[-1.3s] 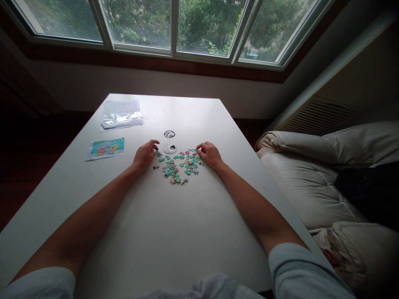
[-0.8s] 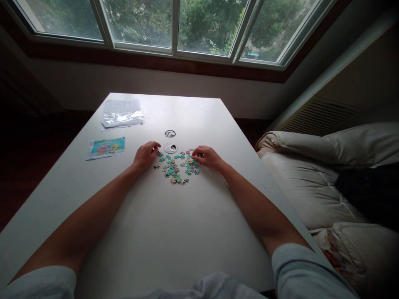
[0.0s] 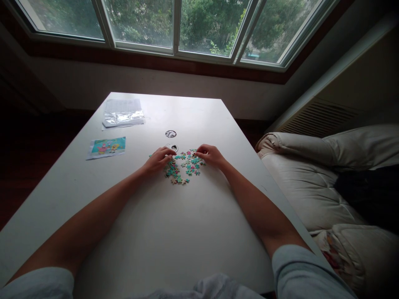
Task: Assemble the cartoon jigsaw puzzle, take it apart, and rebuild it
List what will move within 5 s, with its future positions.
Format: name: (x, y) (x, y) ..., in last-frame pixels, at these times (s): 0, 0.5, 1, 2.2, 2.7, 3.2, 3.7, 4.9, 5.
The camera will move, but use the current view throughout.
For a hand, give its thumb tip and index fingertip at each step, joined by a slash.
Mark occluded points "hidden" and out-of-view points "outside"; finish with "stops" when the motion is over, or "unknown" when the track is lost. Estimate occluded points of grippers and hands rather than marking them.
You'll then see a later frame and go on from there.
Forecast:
left hand: (172, 155)/(176, 156) (180, 167)/(181, 163) (180, 169)/(183, 162) (178, 167)/(180, 165) (179, 168)/(180, 166) (178, 167)/(180, 165) (180, 170)/(181, 169) (177, 166)/(179, 167) (176, 166)/(178, 166)
right hand: (196, 153)/(197, 154) (203, 151)/(204, 152) (198, 152)/(197, 154) (194, 161)/(195, 160) (192, 166)/(193, 163) (195, 159)/(196, 160) (201, 156)/(202, 158) (187, 172)/(185, 172) (187, 172)/(185, 171)

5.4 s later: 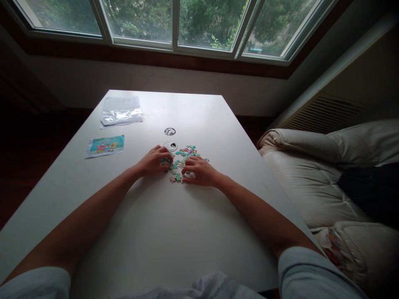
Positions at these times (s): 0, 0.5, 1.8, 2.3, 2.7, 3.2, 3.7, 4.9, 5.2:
left hand: (169, 165)/(173, 163) (174, 167)/(174, 165) (172, 175)/(170, 175) (174, 181)/(172, 180) (173, 180)/(171, 179) (160, 166)/(159, 168) (156, 165)/(155, 164) (163, 158)/(164, 154) (164, 157)/(164, 156)
right hand: (183, 180)/(184, 176) (182, 180)/(184, 179) (183, 179)/(183, 175) (181, 179)/(182, 176) (183, 181)/(186, 180) (191, 162)/(194, 164) (194, 157)/(196, 160) stops

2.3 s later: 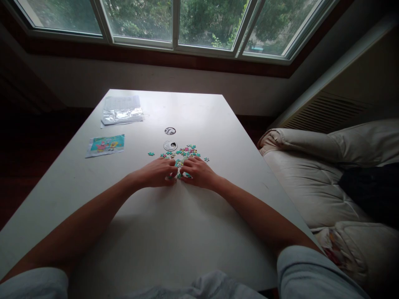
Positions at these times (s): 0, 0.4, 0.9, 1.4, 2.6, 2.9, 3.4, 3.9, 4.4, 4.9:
left hand: (174, 181)/(172, 179) (173, 179)/(171, 178) (160, 166)/(159, 168) (156, 165)/(155, 164) (163, 157)/(164, 153) (164, 157)/(164, 155) (162, 155)/(162, 156) (163, 157)/(162, 157) (159, 152)/(158, 151) (170, 169)/(169, 165)
right hand: (181, 178)/(182, 175) (183, 180)/(185, 180) (191, 161)/(194, 163) (194, 157)/(196, 160) (193, 158)/(196, 161) (194, 157)/(195, 160) (194, 157)/(195, 160) (194, 157)/(195, 160) (195, 156)/(193, 154) (191, 162)/(188, 152)

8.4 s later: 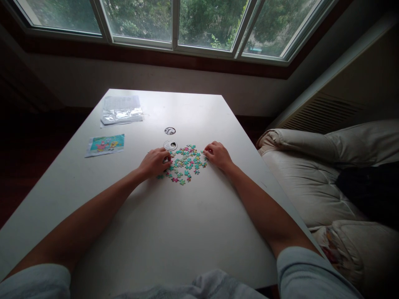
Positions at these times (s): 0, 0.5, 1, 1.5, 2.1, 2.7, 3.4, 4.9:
pile of colorful jigsaw pieces: (184, 164) (184, 164) (184, 164) (181, 165) stops
left hand: (170, 162)/(170, 162) (173, 162)/(173, 161) (177, 166)/(178, 160) (176, 165)/(172, 152) (183, 175)/(174, 154) (177, 176)/(173, 154) (178, 183)/(179, 160) (174, 184)/(182, 179)
right hand: (205, 151)/(205, 153) (203, 156)/(201, 153) (194, 161)/(191, 149) (187, 169)/(182, 152) (187, 176)/(179, 156) (179, 175)/(176, 157) (188, 159)/(185, 147) (183, 177)/(180, 156)

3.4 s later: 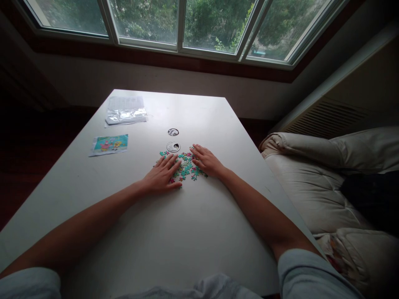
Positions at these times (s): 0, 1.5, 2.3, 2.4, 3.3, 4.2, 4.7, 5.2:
pile of colorful jigsaw pieces: (184, 167) (182, 167) (183, 169) (183, 169) (182, 169) (180, 166) (179, 164) (178, 160)
left hand: (182, 185)/(183, 162) (178, 186)/(186, 181) (175, 170)/(174, 156) (173, 169)/(171, 154) (173, 168)/(178, 160) (184, 188)/(185, 168) (180, 180)/(182, 166) (181, 182)/(184, 170)
right hand: (192, 161)/(189, 149) (187, 179)/(184, 158) (192, 166)/(189, 154) (192, 166)/(189, 154) (190, 167)/(184, 159) (188, 169)/(187, 154) (186, 172)/(186, 155) (188, 167)/(187, 152)

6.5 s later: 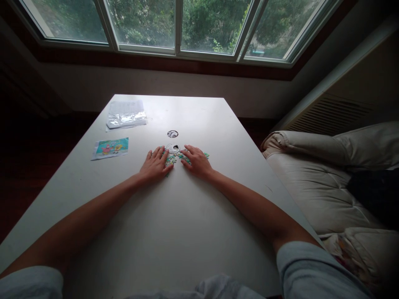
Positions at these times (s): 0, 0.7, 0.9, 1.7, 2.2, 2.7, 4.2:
left hand: (172, 165)/(169, 151) (172, 174)/(171, 156) (173, 173)/(173, 156) (176, 177)/(182, 165) (177, 177)/(184, 166) (176, 176)/(181, 164) (172, 168)/(178, 159)
right hand: (182, 161)/(181, 152) (181, 171)/(181, 155) (180, 170)/(178, 154) (187, 158)/(186, 158) (202, 152)/(204, 152) (202, 152)/(202, 152) (179, 162)/(179, 162)

